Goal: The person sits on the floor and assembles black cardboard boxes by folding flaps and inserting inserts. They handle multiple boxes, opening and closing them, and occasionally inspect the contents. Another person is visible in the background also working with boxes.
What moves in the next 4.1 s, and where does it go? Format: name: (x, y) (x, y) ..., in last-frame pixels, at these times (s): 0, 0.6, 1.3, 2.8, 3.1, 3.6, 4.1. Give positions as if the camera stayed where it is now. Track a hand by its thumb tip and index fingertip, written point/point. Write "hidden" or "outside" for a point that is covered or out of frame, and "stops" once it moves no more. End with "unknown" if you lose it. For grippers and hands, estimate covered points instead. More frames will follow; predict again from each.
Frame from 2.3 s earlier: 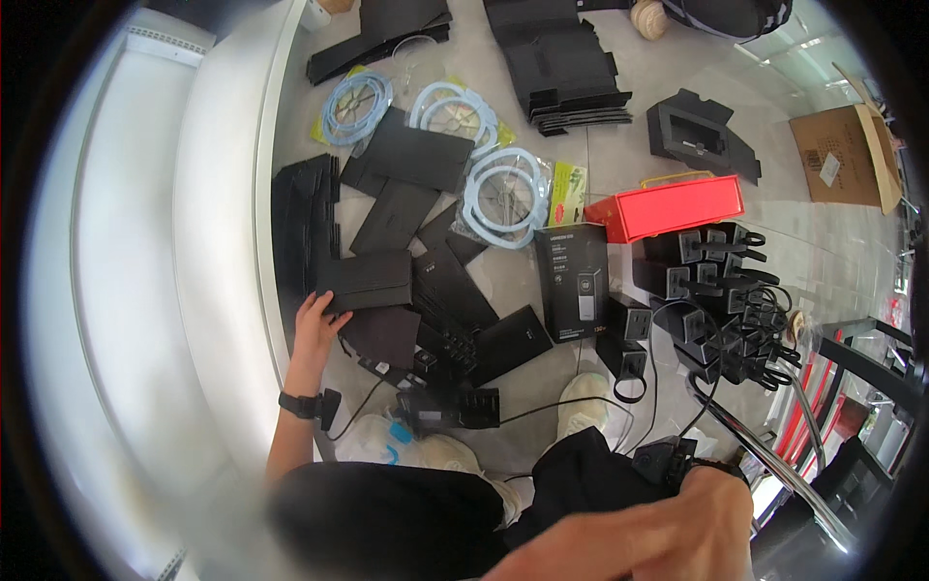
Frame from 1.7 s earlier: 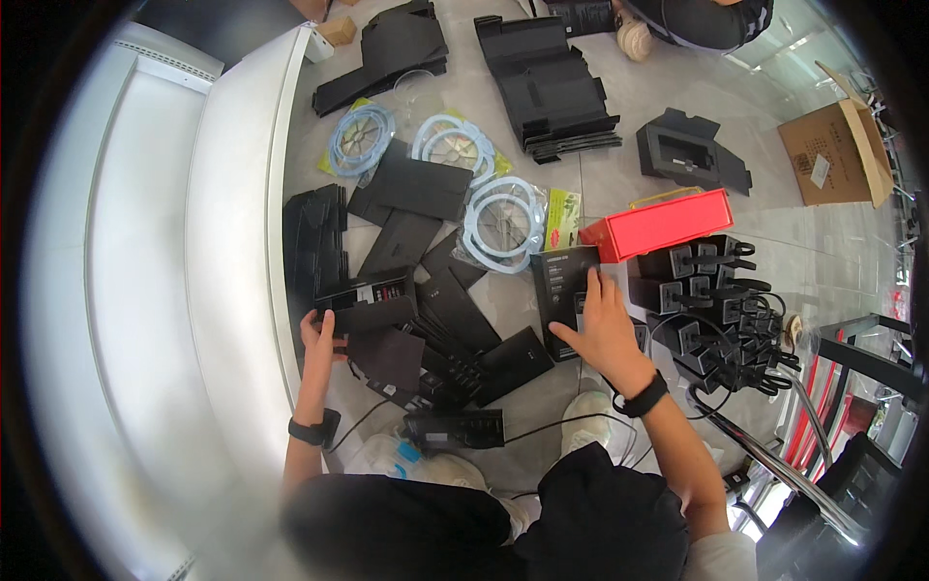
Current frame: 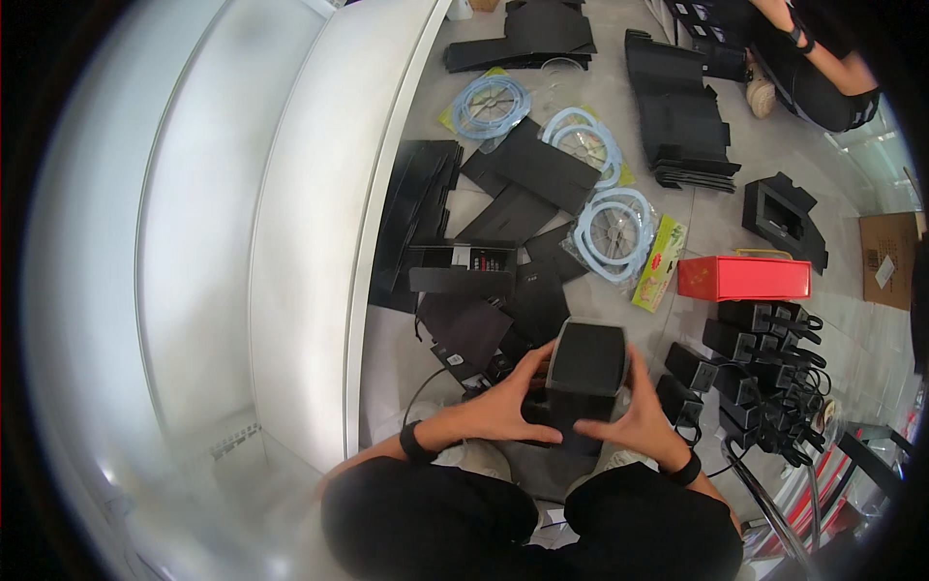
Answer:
black 130W power bank box: (586, 378) (624, 342) (616, 334) (603, 340) (598, 337) (601, 341) (583, 391)
black printed cardboard sleeve: hidden (513, 421) (495, 405) (481, 387) (484, 387) (487, 398) (488, 398)
left hand: (560, 434)/(563, 341) (491, 421)/(509, 405) (461, 398)/(469, 386) (506, 423)/(502, 352) (502, 409)/(517, 356) (516, 408)/(524, 397) (499, 436)/(511, 392)
right hand: (582, 422)/(624, 335) (611, 363)/(669, 298) (606, 357)/(656, 297) (596, 362)/(644, 305) (593, 360)/(641, 302) (596, 366)/(643, 304) (603, 431)/(581, 347)

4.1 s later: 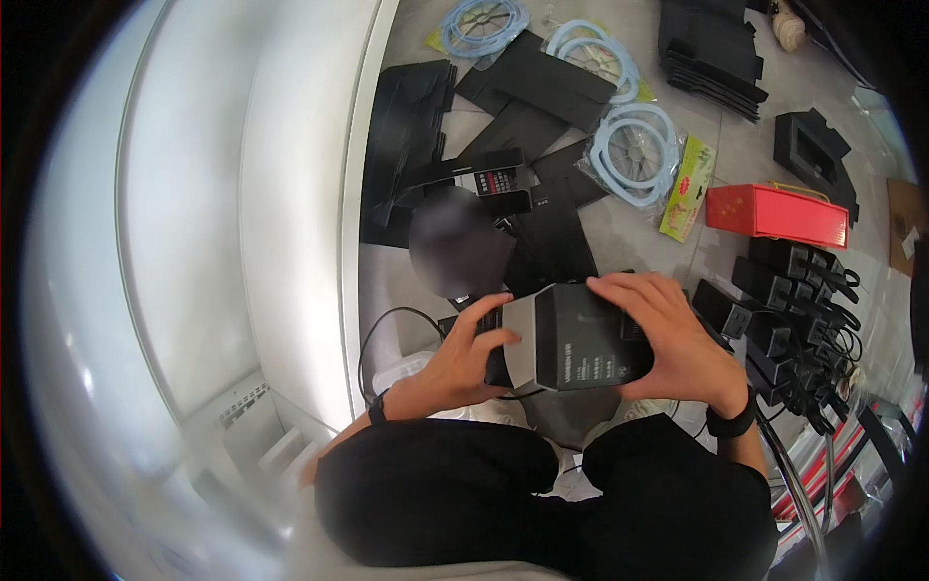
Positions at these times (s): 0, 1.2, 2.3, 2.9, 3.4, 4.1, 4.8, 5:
black 130W power bank box: (602, 337) (589, 306) (581, 299) (582, 303) (586, 307) (585, 309) (587, 309) (595, 307)
black printed cardboard sleeve: (493, 344) (478, 325) stops
left hand: (509, 384)/(519, 337) (524, 353)/(531, 275) (510, 350)/(515, 304) (517, 349)/(519, 292) (518, 350)/(522, 296) (519, 353)/(525, 300) (519, 352)/(528, 294) (513, 348)/(514, 268)
right hand: (626, 382)/(599, 283) (602, 336)/(557, 279) (594, 335)/(556, 260) (592, 338)/(552, 271) (596, 340)/(551, 276) (591, 345)/(550, 282) (590, 349)/(551, 281) (595, 350)/(574, 265)

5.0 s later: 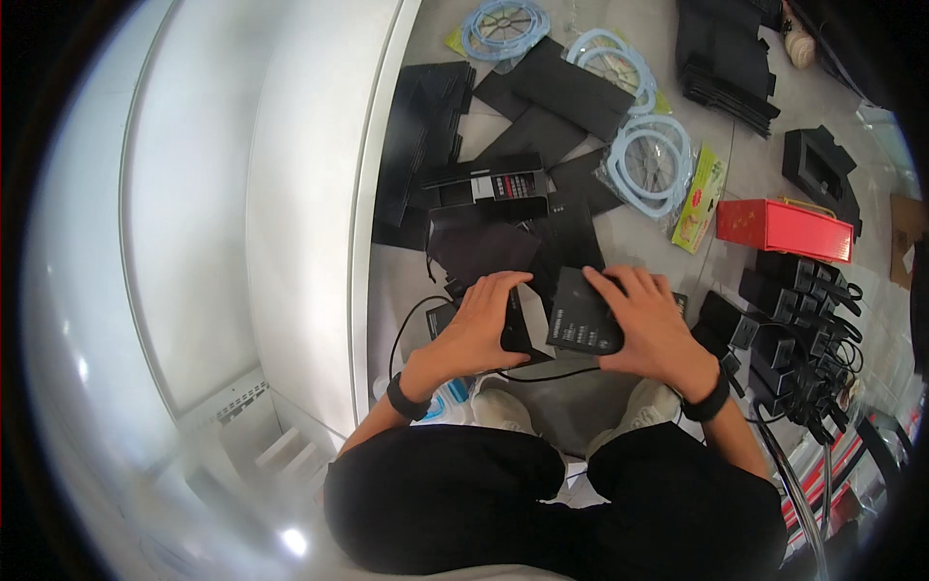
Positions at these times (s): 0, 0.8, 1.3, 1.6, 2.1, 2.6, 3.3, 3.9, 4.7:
black 130W power bank box: (610, 315) (591, 335) (572, 334) (565, 332) (563, 323) (554, 282) (527, 280) (534, 298) (545, 319)
black printed cardboard sleeve: (493, 327) (542, 350) stops
left hand: (525, 353)/(530, 273) (554, 388)/(555, 268) (537, 374)/(568, 268) (534, 370)/(562, 276) (532, 367)/(551, 265) (469, 306)/(456, 255) (444, 286)/(443, 266) (455, 299)/(445, 282) (499, 329)/(489, 277)
right hand: (607, 358)/(591, 273) (619, 377)/(629, 254) (597, 355)/(609, 279) (589, 350)/(602, 282) (597, 344)/(604, 270) (628, 325)/(642, 246) (596, 319)/(622, 261) (605, 330)/(607, 290) (617, 339)/(624, 292)

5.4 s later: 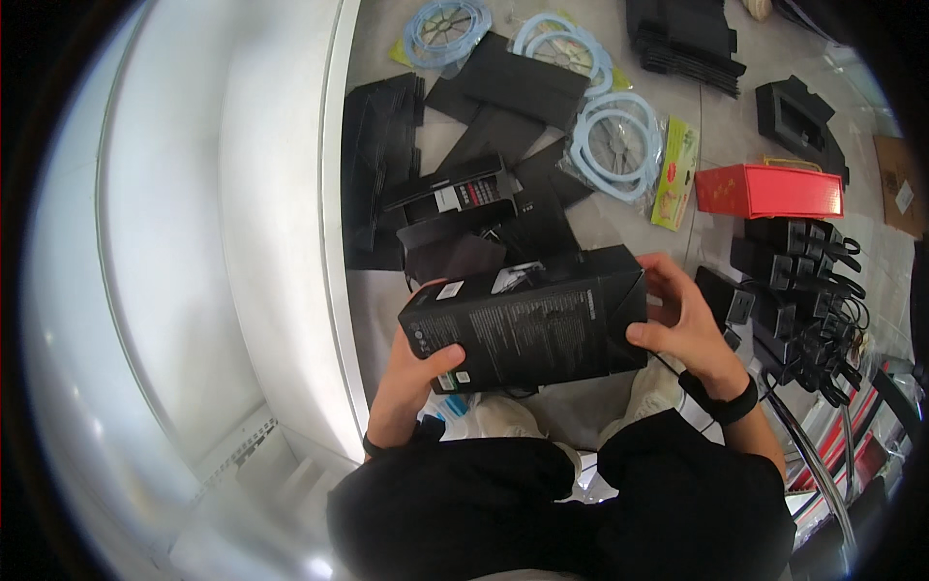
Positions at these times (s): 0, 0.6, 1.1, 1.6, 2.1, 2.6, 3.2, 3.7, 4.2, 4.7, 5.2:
black 130W power bank box: (515, 325) (514, 317) (517, 310) (508, 314) (627, 285) (632, 295) (629, 338) (641, 308) (629, 314) (604, 304) (645, 270)
black printed cardboard sleeve: (502, 379) (502, 379) (502, 379) (502, 379) (491, 372) (490, 369) (493, 375) (496, 373) (471, 350) (461, 337) (473, 322)
left hand: (465, 348)/(448, 285) (443, 337)/(442, 287) (441, 333)/(439, 281) (459, 324)/(446, 269) (502, 380)/(500, 319) (520, 365)/(538, 331) (513, 389)/(503, 309) (529, 384)/(526, 286) (511, 360)/(512, 270) (506, 360)/(490, 259) (521, 354)/(494, 249)
right hand: (627, 330)/(625, 267) (627, 315)/(629, 252) (622, 296)/(626, 232) (577, 325)/(594, 246) (672, 307)/(715, 229) (676, 312)/(719, 242) (706, 323)/(692, 251) (703, 274)/(683, 240) (694, 246)/(665, 270) (680, 369)/(675, 199) (704, 211)/(684, 202)

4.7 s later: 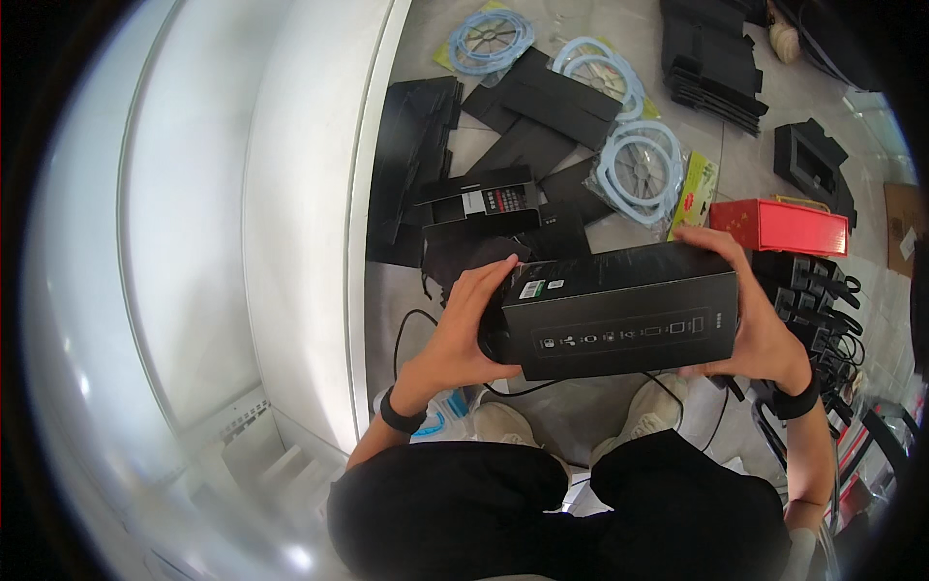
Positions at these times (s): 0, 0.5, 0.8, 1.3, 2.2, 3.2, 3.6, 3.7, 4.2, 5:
black 130W power bank box: (621, 312) (660, 286) (647, 291) (642, 294) (638, 302) (636, 297) (652, 280) (648, 280) (634, 279) (629, 339)
black printed cardboard sleeve: (496, 320) (514, 309) (513, 317) (515, 320) (512, 326) (508, 323) (526, 307) (521, 307) (508, 300) (500, 314)
left hand: (517, 361)/(515, 260) (533, 357)/(521, 251) (541, 365)/(539, 260) (548, 370)/(545, 268) (565, 370)/(553, 278) (563, 367)/(558, 278) (556, 356)/(538, 257) (551, 351)/(529, 248) (544, 338)/(520, 244) (546, 358)/(555, 276)
right hand: (686, 379)/(694, 221) (719, 235)/(701, 227) (695, 235)/(682, 228) (685, 244)/(678, 238) (678, 261)/(672, 240) (672, 251)/(666, 235) (697, 232)/(679, 236) (701, 229)/(681, 235) (686, 242)/(671, 244) (606, 315)/(600, 290)

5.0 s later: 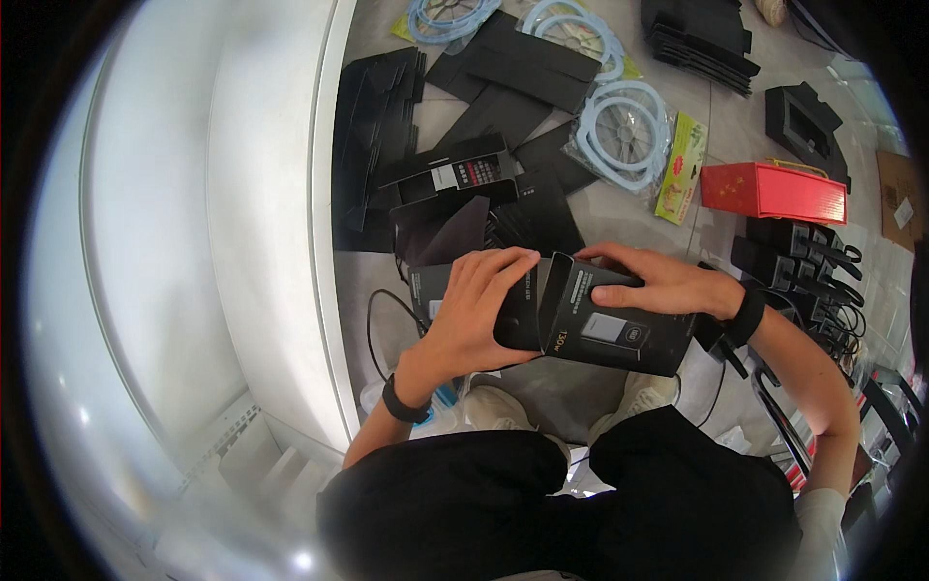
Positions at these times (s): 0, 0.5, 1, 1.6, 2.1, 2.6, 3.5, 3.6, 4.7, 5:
black 130W power bank box: (621, 318) (620, 319) (614, 317) (608, 314) (600, 324) (593, 327) (696, 229) (691, 233) (634, 242) (626, 230)
black printed cardboard sleeve: (478, 302) (479, 311) (479, 314) (475, 317) (475, 334) (482, 345) (573, 411) stops
left hand: (532, 344)/(536, 256) (533, 348)/(549, 272) (531, 347)/(539, 271) (534, 350)/(552, 284) (554, 370)/(563, 303) (483, 367)/(497, 321) (661, 224)/(629, 108) (663, 218)/(630, 112) (641, 209)/(603, 154) (631, 193)/(592, 142)
right hand: (596, 295)/(586, 265) (574, 307)/(561, 269) (568, 307)/(562, 275) (565, 315)/(552, 265) (552, 353)/(554, 299) (551, 357)/(547, 301) (673, 156)/(654, 111) (675, 153)/(655, 117) (635, 197)/(620, 186) (642, 198)/(631, 189)

